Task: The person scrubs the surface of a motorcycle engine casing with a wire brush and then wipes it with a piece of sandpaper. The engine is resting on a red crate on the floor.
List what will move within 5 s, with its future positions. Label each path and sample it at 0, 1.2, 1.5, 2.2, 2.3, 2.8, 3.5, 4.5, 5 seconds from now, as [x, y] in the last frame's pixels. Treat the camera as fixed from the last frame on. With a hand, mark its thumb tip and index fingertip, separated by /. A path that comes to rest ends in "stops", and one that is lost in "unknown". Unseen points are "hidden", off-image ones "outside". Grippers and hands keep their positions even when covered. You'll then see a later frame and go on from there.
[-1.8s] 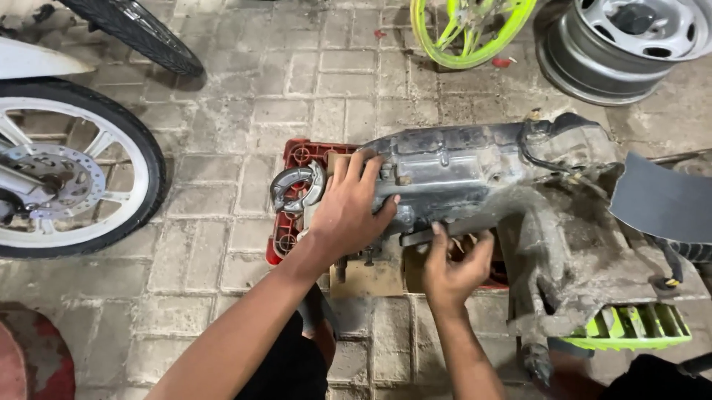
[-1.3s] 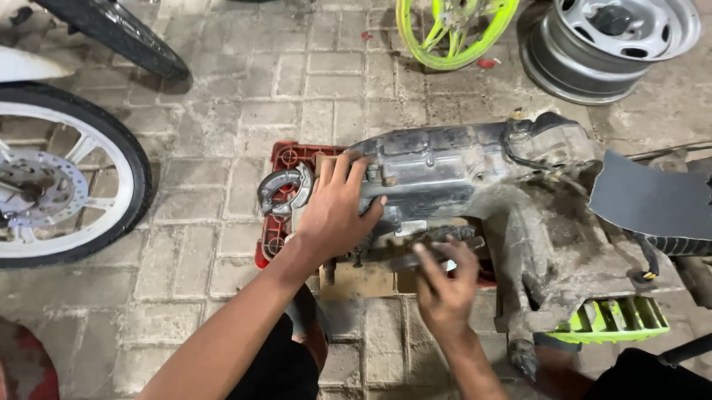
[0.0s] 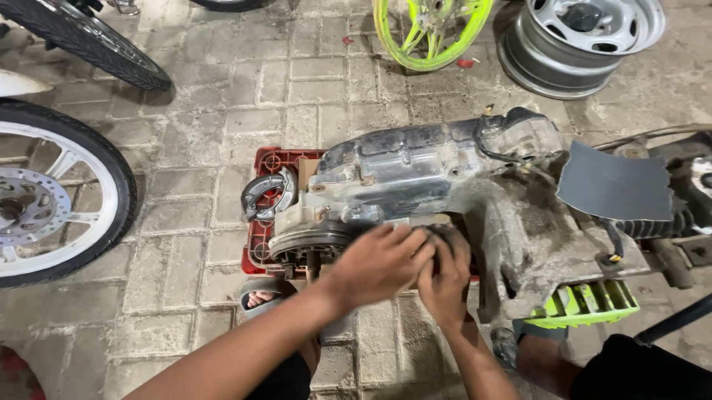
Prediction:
thin metal rod tool: hidden hidden hidden hidden [395, 304] hidden hidden hidden [411, 289]
left hand: [413, 259]/[425, 243] [387, 260]/[387, 249] [387, 260]/[387, 249] [389, 266]/[387, 261] [388, 264]/[386, 260] [383, 266]/[382, 261] [362, 261]/[375, 260] [391, 264]/[414, 261] [378, 274]/[400, 272]
right hand: [429, 255]/[429, 236] [409, 228]/[419, 230] [407, 226]/[418, 236] [405, 222]/[412, 239] [404, 225]/[411, 241] [405, 234]/[412, 243] [421, 245]/[427, 222] [399, 304]/[395, 299] [406, 292]/[398, 283]

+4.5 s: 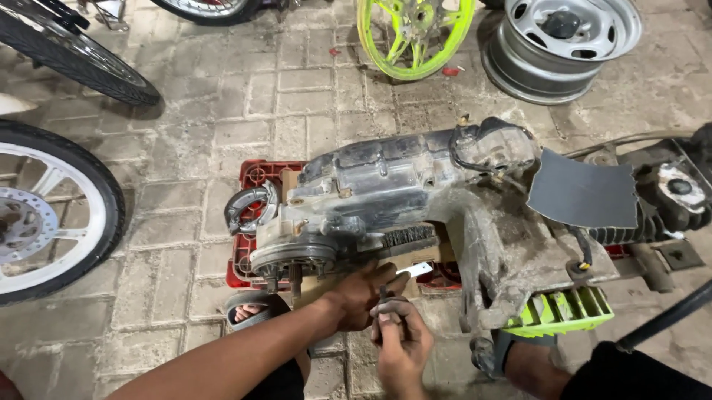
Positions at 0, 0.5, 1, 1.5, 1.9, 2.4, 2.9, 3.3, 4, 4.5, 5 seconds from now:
thin metal rod tool: hidden [395, 302] [401, 287] [408, 281] [394, 285] [388, 276] [392, 281] [393, 279] [388, 279] [416, 274] [418, 275]
flat shiny metal blade: [416, 270] [411, 266] [392, 263] [384, 265] [370, 267] stops
left hand: [376, 276]/[400, 272] [364, 286]/[387, 283] [367, 301]/[380, 284] [344, 220]/[330, 166] [344, 219]/[333, 167] stops
right hand: [383, 318]/[378, 313] [390, 305]/[382, 296] [403, 289]/[409, 263] [396, 262]/[396, 253] [380, 258]/[375, 262] [382, 256]/[376, 259] [380, 266]/[378, 268] [384, 267]/[381, 268] [378, 259]/[370, 266] [410, 251]/[412, 251] [405, 253]/[403, 255]

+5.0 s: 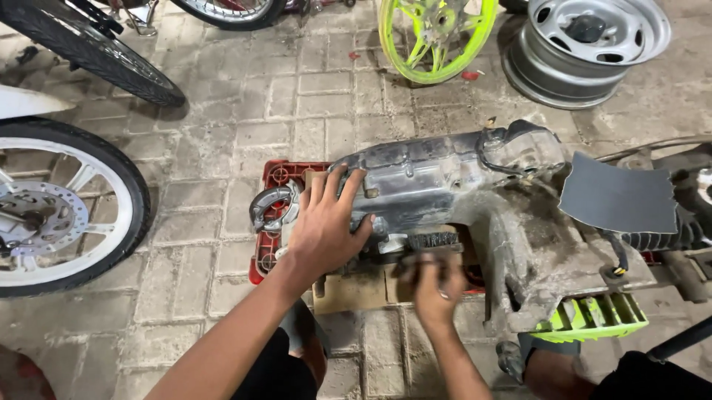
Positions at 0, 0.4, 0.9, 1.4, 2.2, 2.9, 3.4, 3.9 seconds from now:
thin metal rod tool: [438, 276] [463, 273] [469, 274] [467, 273] [459, 257] [462, 270] [455, 273] [453, 272]
right hand: [425, 254]/[424, 255] [455, 251]/[449, 252] [459, 247]/[452, 250] [455, 247]/[448, 247] [458, 245]/[453, 243] [462, 249]/[455, 246] [447, 252]/[439, 251] [442, 257]/[432, 255]

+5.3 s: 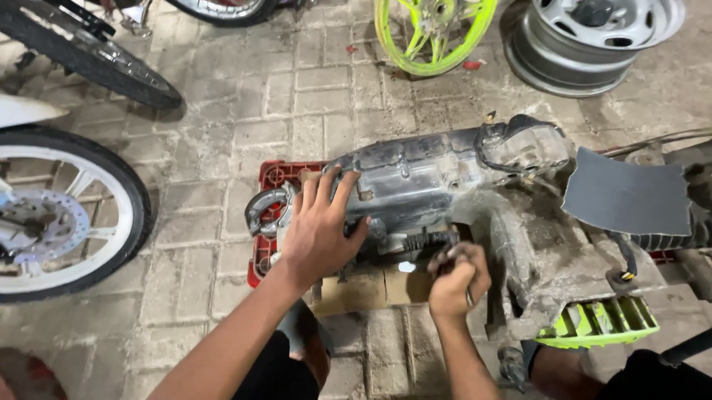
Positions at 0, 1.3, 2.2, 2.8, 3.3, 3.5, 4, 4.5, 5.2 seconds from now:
thin metal rod tool: [463, 273] [443, 267] [458, 266] [433, 255] [417, 269] [424, 264] [427, 261] [438, 268] [433, 275]
right hand: [451, 256]/[435, 253] [444, 255]/[430, 255] [441, 251]/[429, 254] [431, 249]/[420, 250] [415, 245]/[413, 242] [415, 242]/[416, 238] [423, 247]/[418, 253] [428, 252]/[424, 255] [425, 263]/[413, 256]

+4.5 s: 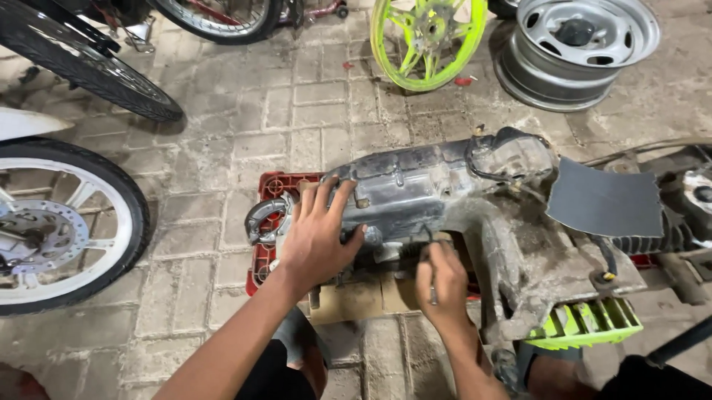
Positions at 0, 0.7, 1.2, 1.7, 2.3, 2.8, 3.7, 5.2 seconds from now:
thin metal rod tool: [432, 273] [427, 281] [441, 278] [461, 282] [448, 284] [445, 281] [449, 282] [453, 284]
right hand: [421, 258]/[418, 261] [419, 269]/[407, 263] [431, 270]/[421, 262] [446, 267]/[435, 258] [440, 269]/[430, 263] [433, 270]/[422, 263] [443, 269]/[431, 263] [438, 265]/[429, 256]

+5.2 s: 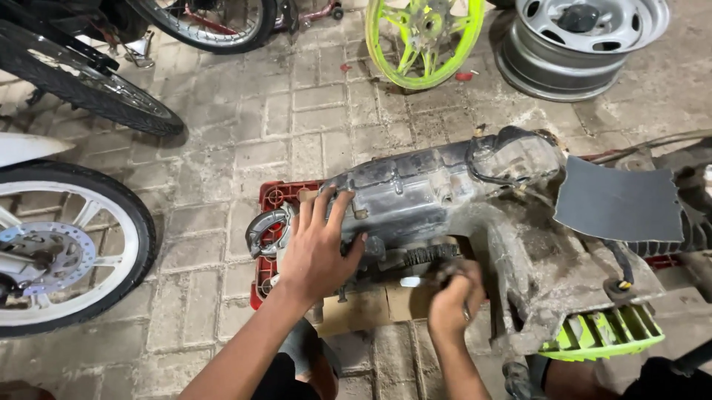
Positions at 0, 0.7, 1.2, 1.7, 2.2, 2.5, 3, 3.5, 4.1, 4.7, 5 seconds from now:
thin metal rod tool: [462, 292] [452, 287] [439, 288] [459, 277] [458, 294] [468, 285] [453, 291] [446, 288] [455, 289] [441, 288] [435, 294]
right hand: [445, 273]/[434, 264] [440, 274]/[429, 269] [431, 278]/[421, 270] [457, 269]/[447, 260] [442, 276]/[432, 270] [455, 274]/[448, 264] [442, 272]/[431, 264] [435, 268]/[419, 275] [442, 265]/[428, 270] [429, 273]/[414, 270] [422, 279]/[411, 280]

